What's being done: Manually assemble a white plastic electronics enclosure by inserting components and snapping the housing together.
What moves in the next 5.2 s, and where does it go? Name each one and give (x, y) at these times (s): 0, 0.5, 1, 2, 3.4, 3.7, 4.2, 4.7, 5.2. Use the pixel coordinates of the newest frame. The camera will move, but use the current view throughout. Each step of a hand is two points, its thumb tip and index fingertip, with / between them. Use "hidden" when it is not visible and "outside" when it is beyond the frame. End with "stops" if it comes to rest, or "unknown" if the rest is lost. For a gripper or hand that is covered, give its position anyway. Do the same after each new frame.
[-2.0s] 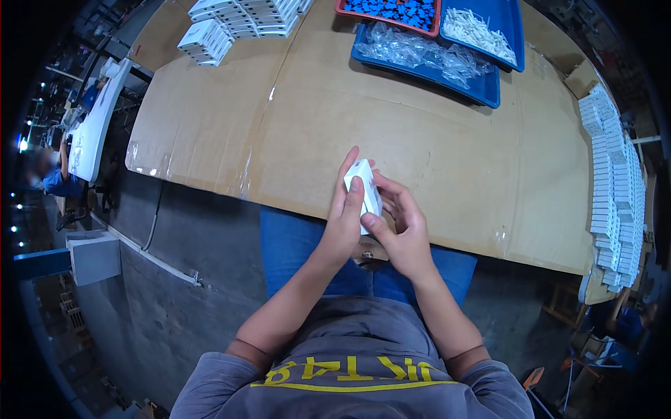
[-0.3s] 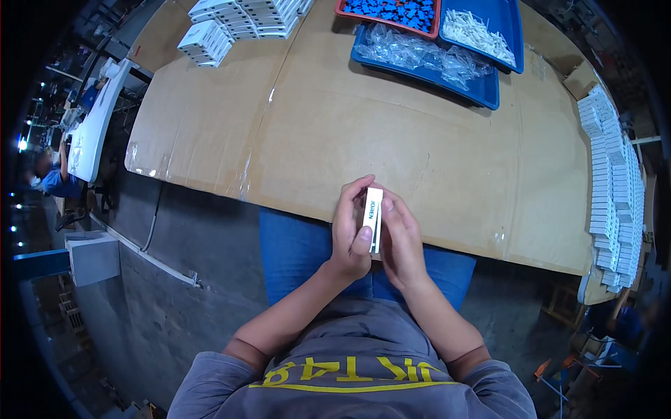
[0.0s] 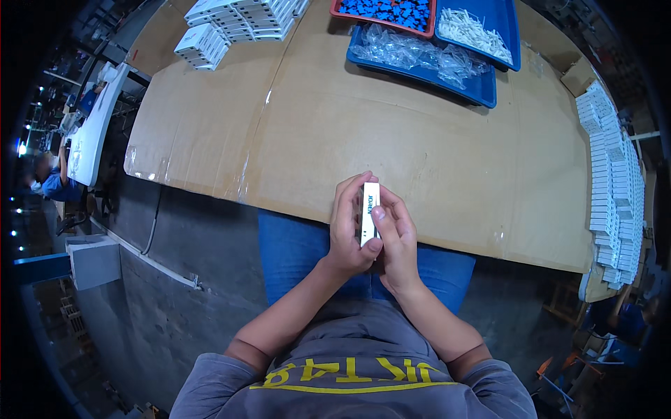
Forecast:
white plastic enclosure body: (369, 213) (363, 219) (370, 196) (379, 204) (355, 194) (345, 191) (354, 193) (348, 193) (346, 199)
white plastic enclosure cover: (377, 213) (372, 222) (382, 196) (394, 205) (367, 194) (358, 192) (368, 196) (356, 194) (354, 199)
left hand: (375, 241)/(364, 175) (355, 232)/(361, 185) (377, 237)/(354, 164) (359, 190)/(394, 194) (354, 189)/(373, 192) (351, 191)/(350, 168) (345, 182)/(356, 155) (328, 198)/(349, 156) unknown
right hand: (374, 208)/(374, 188) (368, 219)/(370, 192) (394, 193)/(374, 184) (377, 235)/(394, 177) (375, 219)/(376, 192) (377, 214)/(371, 186) (362, 213)/(370, 180) (358, 222)/(365, 190) (359, 224)/(365, 195)

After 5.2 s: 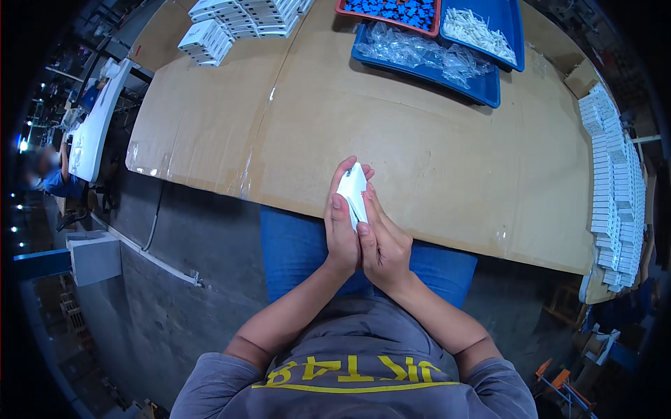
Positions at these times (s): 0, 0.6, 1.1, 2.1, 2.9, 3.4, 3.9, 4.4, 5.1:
white plastic enclosure body: (349, 196) (350, 199) (359, 207) (366, 199) (373, 216) (352, 183) (359, 186) (357, 188) (373, 187)
white plastic enclosure cover: (358, 196) (364, 209) (369, 211) (378, 199) (388, 220) (370, 187) (370, 186) (368, 188) (382, 186)
right hand: (362, 222)/(368, 192) (388, 192)/(366, 189) (390, 190)/(370, 185) (376, 203)/(368, 184) (367, 256)/(388, 188) (378, 221)/(378, 180) (379, 212)/(381, 184) (377, 212)/(376, 188) (381, 202)/(383, 173)

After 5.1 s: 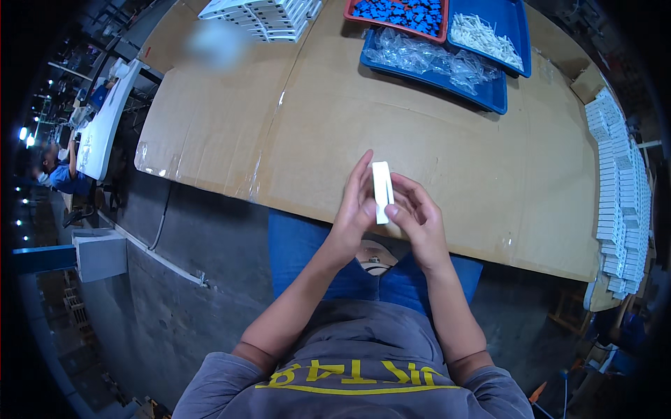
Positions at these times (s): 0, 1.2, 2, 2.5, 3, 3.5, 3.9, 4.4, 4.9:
white plastic enclosure body: (381, 193) (359, 190) (388, 198) (380, 214) (376, 219) (370, 199) (371, 235) (374, 221) (378, 172)
white plastic enclosure cover: (390, 192) (372, 193) (398, 202) (390, 212) (387, 217) (382, 200) (383, 238) (391, 225) (443, 169)
left hand: (381, 207)/(367, 155) (342, 191)/(360, 156) (398, 215)/(376, 155) (396, 236)/(382, 180) (365, 234)/(379, 186) (383, 241)/(359, 161) (360, 196)/(398, 206) (365, 186)/(400, 203) (373, 171)/(371, 144)
right hand: (389, 207)/(391, 178) (369, 221)/(383, 186) (402, 217)/(409, 170) (385, 209)/(383, 186) (386, 216)/(379, 192) (388, 203)/(377, 184) (369, 264)/(374, 208) (371, 250)/(384, 195) (439, 182)/(454, 178)

